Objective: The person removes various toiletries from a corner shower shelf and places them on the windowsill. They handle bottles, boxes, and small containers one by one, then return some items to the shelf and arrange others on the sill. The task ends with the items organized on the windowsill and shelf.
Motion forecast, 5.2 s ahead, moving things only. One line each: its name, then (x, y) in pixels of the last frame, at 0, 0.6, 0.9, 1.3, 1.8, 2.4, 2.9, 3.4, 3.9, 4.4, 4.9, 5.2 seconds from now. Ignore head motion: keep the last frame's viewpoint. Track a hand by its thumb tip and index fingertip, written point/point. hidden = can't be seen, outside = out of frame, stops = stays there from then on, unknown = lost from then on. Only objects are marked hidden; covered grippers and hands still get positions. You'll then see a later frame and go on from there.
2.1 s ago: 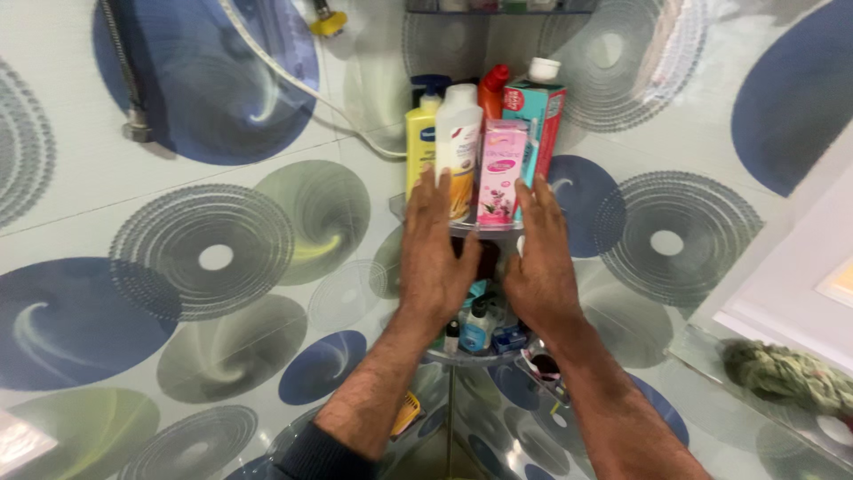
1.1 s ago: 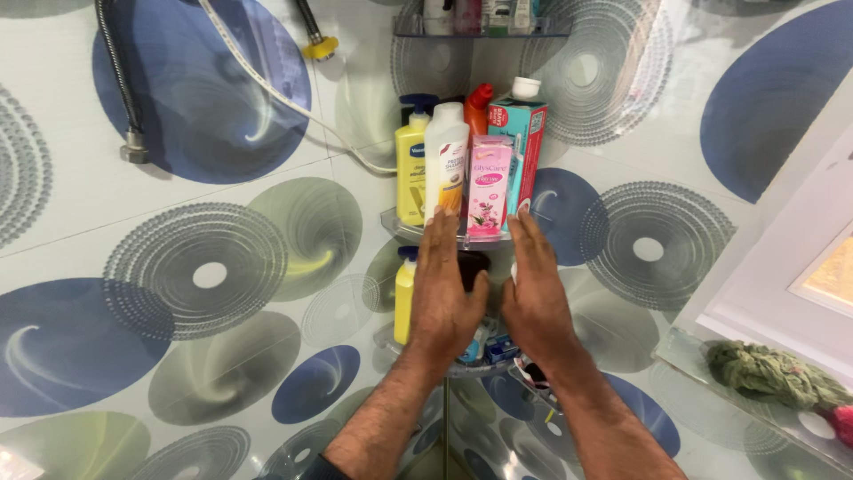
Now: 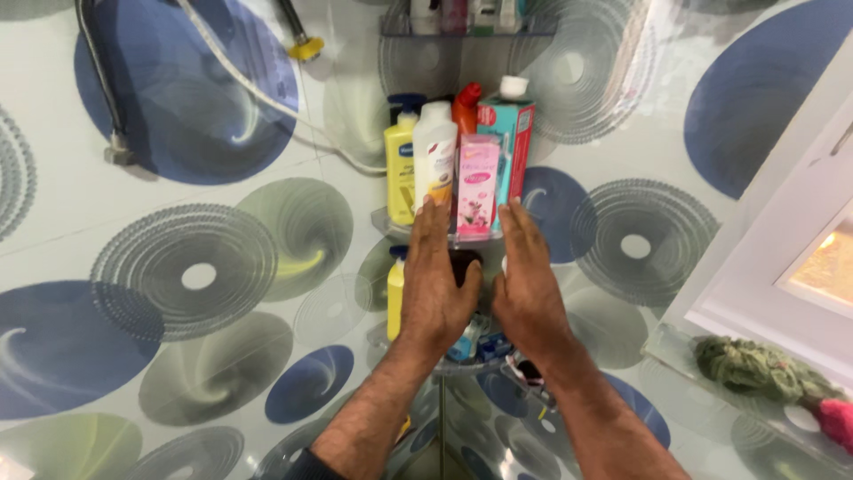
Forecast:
pink carton: (476, 185) (476, 185) (476, 185) (476, 185) (476, 185) (477, 180) (487, 181) (493, 180) (506, 183) (784, 349) outside outside
teal tube: (503, 181) (503, 181) (503, 181) (503, 181) (503, 181) (502, 178) (518, 210) (519, 210) (547, 225) outside outside outside
crumpled white tissue: (504, 265) (508, 260) (507, 254) (509, 252) (516, 244) (510, 224) (513, 228) (516, 230) (544, 242) (845, 456) outside hidden
left hand: (474, 269)/(439, 200) (464, 262)/(423, 201) (464, 257)/(423, 198) (469, 256)/(431, 196) (483, 250)/(444, 194) (484, 232)/(453, 190) (477, 218)/(464, 188) (496, 211)/(473, 176) (500, 220)/(469, 178) (763, 395)/(733, 323) outside outside
right hand: (509, 273)/(506, 207) (513, 266)/(511, 203) (513, 259)/(508, 198) (514, 258)/(513, 199) (499, 241)/(510, 201) (485, 217)/(508, 194) (492, 215)/(494, 212) (490, 218)/(489, 214) (512, 223)/(511, 216) (788, 406)/(793, 386) outside outside

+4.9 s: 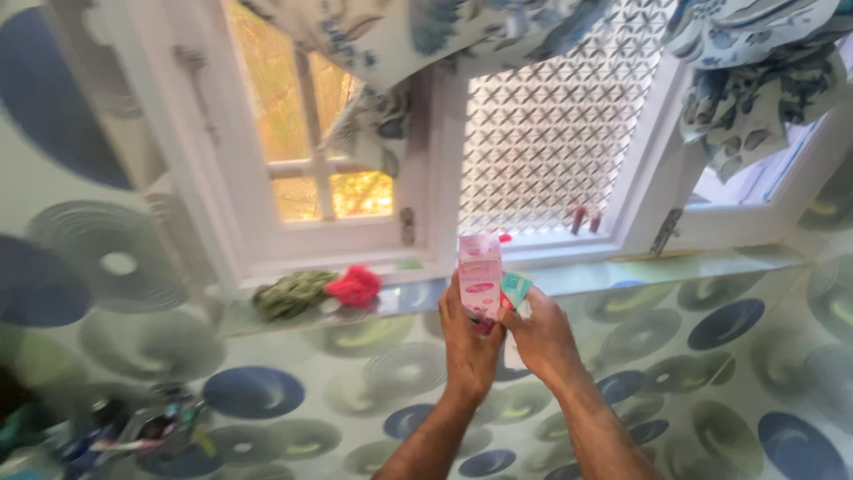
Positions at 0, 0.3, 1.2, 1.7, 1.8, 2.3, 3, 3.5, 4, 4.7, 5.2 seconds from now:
pink carton: (480, 280) (533, 260) (518, 257) stops
teal tube: (513, 291) (563, 257) (539, 258) (536, 262) (536, 262) (536, 262) (543, 267) stops
green loofah: (291, 293) (291, 293) (291, 293) (291, 293) (291, 293) (291, 293) (312, 298) (402, 263) (678, 249) (708, 234) (705, 228)
red loofah: (353, 287) (353, 287) (353, 287) (353, 287) (353, 287) (353, 287) (368, 297) (427, 271) (702, 254) (747, 222) (772, 206)
crumpled white tissue: (524, 309) hidden hidden hidden hidden hidden hidden (435, 292) hidden hidden (722, 271)
left hand: (506, 317)/(457, 270) (552, 280)/(513, 242) (532, 287)/(503, 247) (531, 286)/(505, 248) (531, 286)/(503, 249) (534, 285)/(502, 248) (348, 303)/(306, 272) (415, 283)/(402, 258) (674, 279)/(664, 242) (693, 255)/(692, 231) (691, 265)/(666, 232)
right hand: (500, 307)/(498, 285) (551, 275)/(548, 271) (539, 280)/(532, 274) (537, 283)/(535, 269) (536, 282)/(536, 269) (535, 285)/(537, 268) (362, 319)/(387, 265) (417, 285)/(428, 252) (677, 279)/(694, 248) (711, 260)/(712, 230) (706, 258)/(725, 226)

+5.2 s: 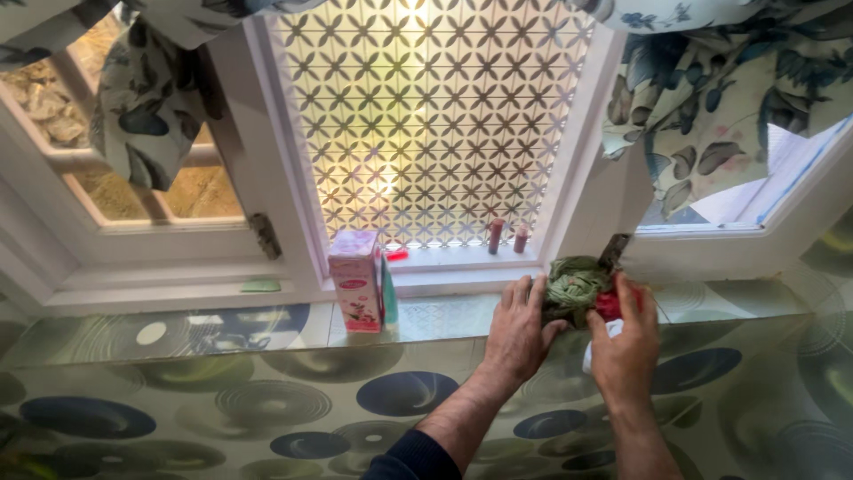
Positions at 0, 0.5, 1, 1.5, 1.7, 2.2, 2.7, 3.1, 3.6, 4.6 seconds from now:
pink carton: (357, 281) (357, 281) (364, 274) (456, 275) (473, 276) (471, 273) (475, 260) stops
teal tube: (389, 293) (389, 293) (387, 289) (474, 290) (490, 288) (484, 287) (466, 297) (466, 297) hidden hidden
green loofah: (574, 287) (544, 293) stops
red loofah: (609, 305) (534, 334) stops
crumpled white tissue: (602, 341) (550, 363) hidden hidden hidden hidden (482, 344) (228, 402) outside outside
left hand: (564, 325)/(541, 274) (474, 342)/(451, 305) (346, 301)/(347, 285) (439, 316)/(422, 278) (462, 318)/(442, 278) (461, 321)/(439, 282) (446, 325)/(420, 285) (298, 347)/(306, 305) outside outside
right hand: (590, 317)/(624, 279) (525, 336)/(566, 306) (381, 325)/(390, 289) (468, 316)/(472, 296) (484, 314)/(493, 302) (485, 312)/(496, 292) (460, 328)/(481, 324) (336, 333)/(325, 304) outside outside

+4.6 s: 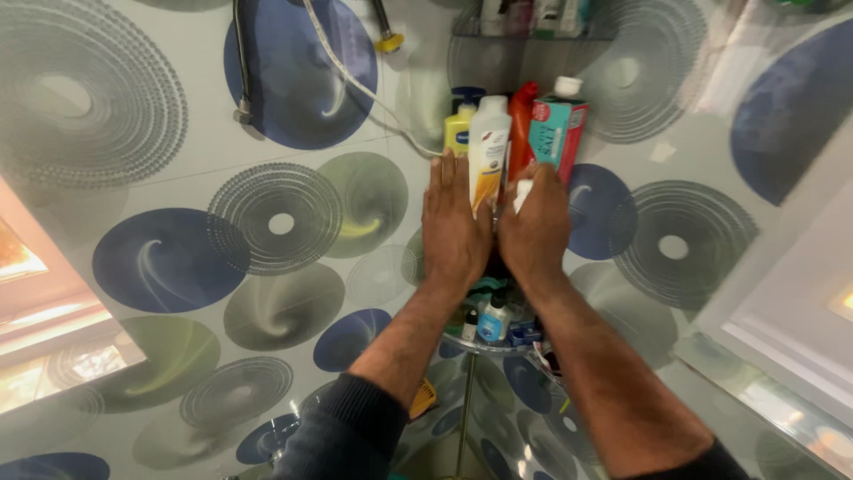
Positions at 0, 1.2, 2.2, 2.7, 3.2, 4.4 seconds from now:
yellow Vaseline pump bottle: (458, 140) (461, 139) (471, 149) (460, 150) (712, 361) outside
white lotion bottle: (488, 153) (493, 142) (498, 150) (500, 152) (780, 400) hidden
crumpled white tissue: (522, 193) hidden (499, 193) (507, 208) (760, 460) outside
left hand: (485, 203)/(459, 157) (462, 188)/(448, 143) (476, 170)/(465, 154) (471, 185)/(450, 170) (720, 410)/(690, 387) outside
right hand: (510, 187)/(522, 175) (467, 184)/(498, 165) (471, 189)/(501, 165) (473, 204)/(510, 166) (713, 437)/(778, 406) outside

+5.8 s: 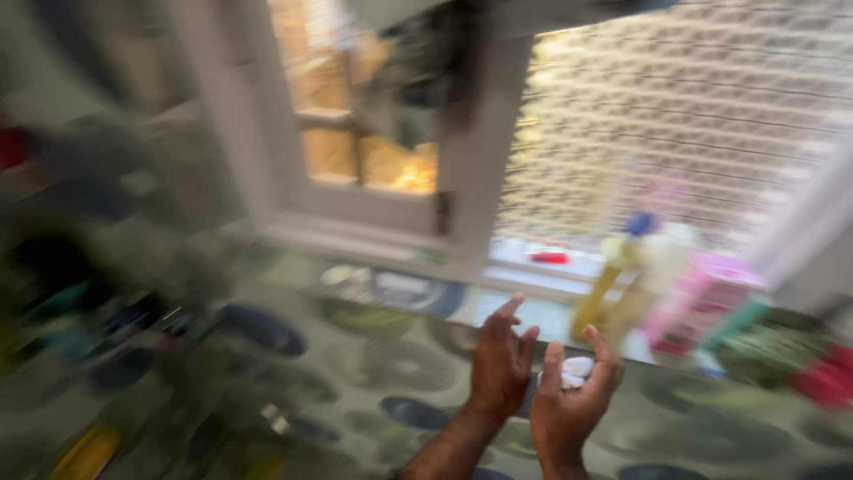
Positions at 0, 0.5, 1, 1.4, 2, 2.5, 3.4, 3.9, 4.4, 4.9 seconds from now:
teal and red Colgate box: outside outside outside outside outside outside (0, 140) outside (166, 199) (481, 291)
small white jar: outside outside outside outside outside outside outside outside (105, 247) (417, 302)
crumpled white tissue: (574, 372) (245, 332) (36, 245) outside (15, 178) (20, 182) (18, 178) (3, 181) (165, 265) (474, 353)
left hand: (537, 329)/(518, 293) (228, 319)/(184, 299) outside outside outside outside outside outside (128, 261)/(96, 234) (432, 314)/(422, 284)
right hand: (556, 342)/(587, 328) (229, 332)/(228, 306) outside/(20, 216) outside outside/(19, 161) outside/(20, 162) outside/(16, 161) outside (141, 253)/(174, 231) (452, 319)/(487, 321)

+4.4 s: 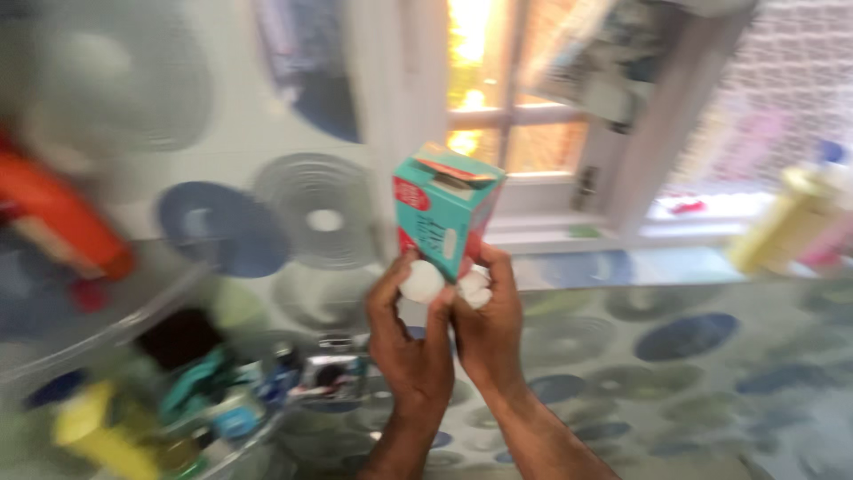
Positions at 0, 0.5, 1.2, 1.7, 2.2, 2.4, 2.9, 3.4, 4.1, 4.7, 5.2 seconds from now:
teal and red Colgate box: (445, 213) (769, 239) (822, 215) (805, 213) (795, 210) (798, 213) (805, 207) (809, 204) (797, 206) stops
small white jar: (421, 281) (730, 259) (790, 235) (784, 205) (775, 188) (781, 182) (812, 172) stops
crumpled white tissue: (473, 288) (781, 299) (820, 279) (805, 278) (794, 277) (798, 279) (800, 281) (803, 286) (825, 287) (846, 280) (846, 282)
left hand: (447, 291)/(408, 268) (710, 276)/(695, 248) (750, 261)/(741, 234) (740, 239)/(733, 211) (725, 217)/(714, 203) (723, 212)/(711, 195) (756, 234)/(746, 213) (806, 245)/(764, 208) (786, 260)/(749, 226) (782, 261)/(747, 229) (792, 262)/(748, 229)
right hand: (442, 281)/(462, 248) (745, 274)/(772, 267) (784, 259)/(822, 251) (767, 263)/(814, 253) (759, 264)/(800, 254) (761, 267)/(803, 255) (770, 270)/(805, 254) (773, 275)/(805, 259) (799, 271)/(827, 264) (825, 265)/(845, 259) (820, 265)/(852, 254)

